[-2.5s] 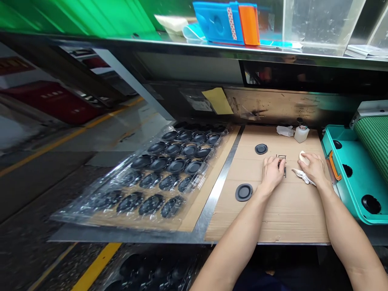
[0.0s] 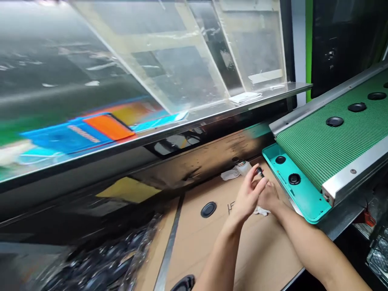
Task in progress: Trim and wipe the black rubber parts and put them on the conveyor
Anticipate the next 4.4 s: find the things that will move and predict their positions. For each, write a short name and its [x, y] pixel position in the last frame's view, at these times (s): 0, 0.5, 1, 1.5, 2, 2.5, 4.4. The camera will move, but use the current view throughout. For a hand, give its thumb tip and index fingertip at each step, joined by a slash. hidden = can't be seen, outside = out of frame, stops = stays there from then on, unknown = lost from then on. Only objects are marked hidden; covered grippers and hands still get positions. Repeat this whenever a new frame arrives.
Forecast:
black round rubber part: [259, 171] [225, 212] [221, 213] [222, 212] [222, 214] [229, 216] [225, 212]
small white cloth: [262, 211] [262, 211] [255, 206] [242, 200] [244, 195] [244, 205] [237, 152]
cream half-round sponge: hidden [253, 189] [245, 191] stops
left hand: [266, 180]/[263, 167] [216, 209]/[227, 199] [214, 213]/[222, 203] [213, 210]/[217, 203] [212, 209]/[220, 204] [219, 206]/[234, 210] [209, 205]/[229, 203]

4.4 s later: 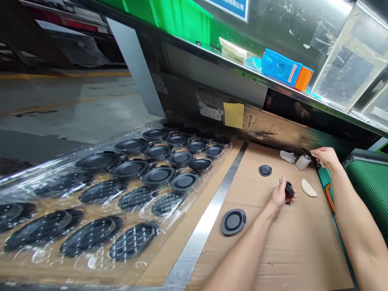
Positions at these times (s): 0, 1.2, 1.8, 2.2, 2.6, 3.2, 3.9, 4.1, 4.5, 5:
black round rubber part: [289, 190] [292, 197] [292, 197] [291, 196] [292, 199] [294, 201] [285, 191] [285, 191] [284, 189] [288, 191]
small white cloth: [314, 154] hidden hidden hidden hidden hidden [305, 186] [301, 189] [292, 194] [294, 191]
left hand: [284, 175]/[292, 186] [292, 183]/[295, 200] [291, 183]/[294, 200] [289, 181]/[294, 195] [294, 184]/[296, 200] [298, 188]/[298, 205] [282, 182]/[292, 189] [282, 183]/[291, 184] [281, 182]/[288, 180] [285, 184]/[292, 183]
right hand: [310, 152]/[312, 155] [294, 191]/[293, 198] [293, 191]/[292, 196] [297, 192]/[295, 197] [296, 193]/[293, 196] [299, 199]/[296, 203] [306, 183]/[301, 186] unknown

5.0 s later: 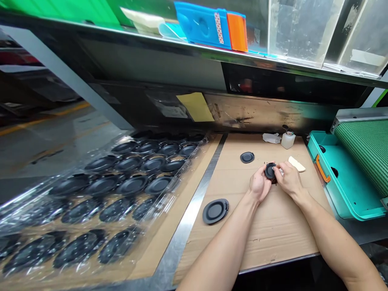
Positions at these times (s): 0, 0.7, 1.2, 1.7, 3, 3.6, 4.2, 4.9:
black round rubber part: [270, 171] [270, 172] [262, 168] [263, 168] [267, 167] [266, 166] [262, 167] [260, 166]
small white cloth: [278, 170] [277, 173] [280, 173] [289, 177] stops
cream half-round sponge: [296, 164] [296, 164] [296, 164] [290, 158] [274, 162] [277, 160] [296, 155] [294, 160]
left hand: [267, 165]/[274, 162] [267, 166]/[273, 163] [256, 164]/[263, 161] [258, 163]/[263, 159] [261, 163]/[269, 159] [260, 164]/[267, 159] [256, 163]/[267, 160] [254, 161]/[261, 159]
right hand: [274, 169]/[274, 171] [272, 172]/[271, 174] [275, 171]/[278, 178] [288, 164]/[287, 158] [270, 172]/[268, 166] [274, 167]/[274, 163] [294, 158]/[296, 155] [293, 162]/[295, 160]

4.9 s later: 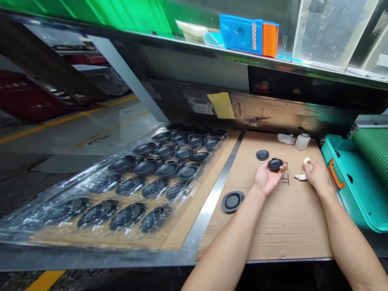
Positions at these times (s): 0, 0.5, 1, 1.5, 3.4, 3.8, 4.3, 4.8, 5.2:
black round rubber part: [275, 164] [277, 164] [282, 167] [281, 178] [257, 152] stops
black round rubber part: hidden hidden hidden hidden outside [285, 167] [283, 165] stops
cream half-round sponge: [307, 162] [307, 163] [306, 162] [309, 164] hidden [314, 161] [289, 159] [283, 163] [287, 162]
left hand: [269, 160]/[277, 158] [275, 157]/[278, 158] [292, 173]/[279, 154] [284, 168]/[280, 170] [377, 156]/[373, 151] [282, 165]/[285, 163] [280, 160]/[287, 158] stops
right hand: [306, 164]/[307, 163] [306, 164]/[307, 163] [303, 166]/[302, 168] [294, 175]/[291, 174] [306, 168]/[306, 163] [307, 163]/[307, 159] [283, 169]/[283, 160] [283, 170]/[280, 163] [285, 170]/[282, 163]

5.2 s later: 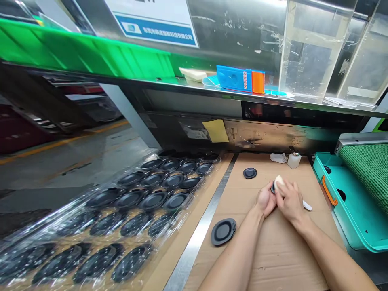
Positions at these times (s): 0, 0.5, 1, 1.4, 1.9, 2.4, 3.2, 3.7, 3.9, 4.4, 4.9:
black round rubber part: [274, 188] [277, 182] [275, 185] [271, 182] [279, 186] [278, 188] [272, 190] [280, 193] [281, 196] [280, 198] [280, 200]
small white cloth: [306, 205] [306, 205] [306, 205] [293, 198] [277, 184] [283, 187] [289, 183] [284, 189] [283, 190] [284, 193] [282, 195]
cream half-round sponge: [279, 182] [275, 186] [296, 175] [303, 185] stops
left hand: [273, 179]/[281, 179] [272, 178]/[277, 171] [270, 178]/[278, 175] [265, 178]/[274, 174] [274, 180]/[282, 178] [274, 182]/[282, 181] [265, 181]/[277, 183] [275, 183]/[285, 188] [276, 183]/[286, 191] [278, 181]/[285, 198] [281, 184]/[284, 201]
right hand: [278, 190]/[275, 183] [275, 190]/[272, 183] [293, 180]/[292, 177] [292, 193]/[296, 196] [281, 191]/[277, 186] [282, 190]/[279, 187] [286, 182]/[287, 181] [285, 187]/[282, 188] [284, 188]/[281, 190] [285, 193]/[286, 199] [285, 195]/[283, 201]

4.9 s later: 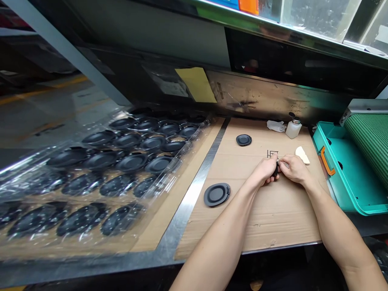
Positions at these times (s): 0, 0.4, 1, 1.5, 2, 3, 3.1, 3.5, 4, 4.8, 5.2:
black round rubber part: [276, 169] [277, 169] [275, 168] [275, 169] [268, 160] [271, 152] [273, 153] [275, 155] [272, 165] [248, 142] [250, 140]
small white cloth: [279, 163] [280, 164] [278, 162] [278, 162] [295, 154] [290, 165] stops
left hand: [278, 153]/[281, 170] [279, 154]/[281, 171] [275, 154]/[280, 169] [278, 154]/[280, 172] [263, 152]/[277, 159] [281, 157]/[268, 138] [281, 157]/[269, 138] [284, 156]/[275, 143] [281, 165]/[270, 154] [248, 148]/[251, 130] [252, 147]/[253, 138]
right hand: [282, 164]/[280, 170] [282, 165]/[279, 170] [279, 162]/[277, 166] [280, 164]/[280, 169] [290, 152]/[287, 154] [301, 150]/[300, 146] [301, 151]/[301, 146] [298, 154]/[299, 150] [298, 154]/[299, 151] [298, 156]/[297, 154] [297, 156]/[297, 155]

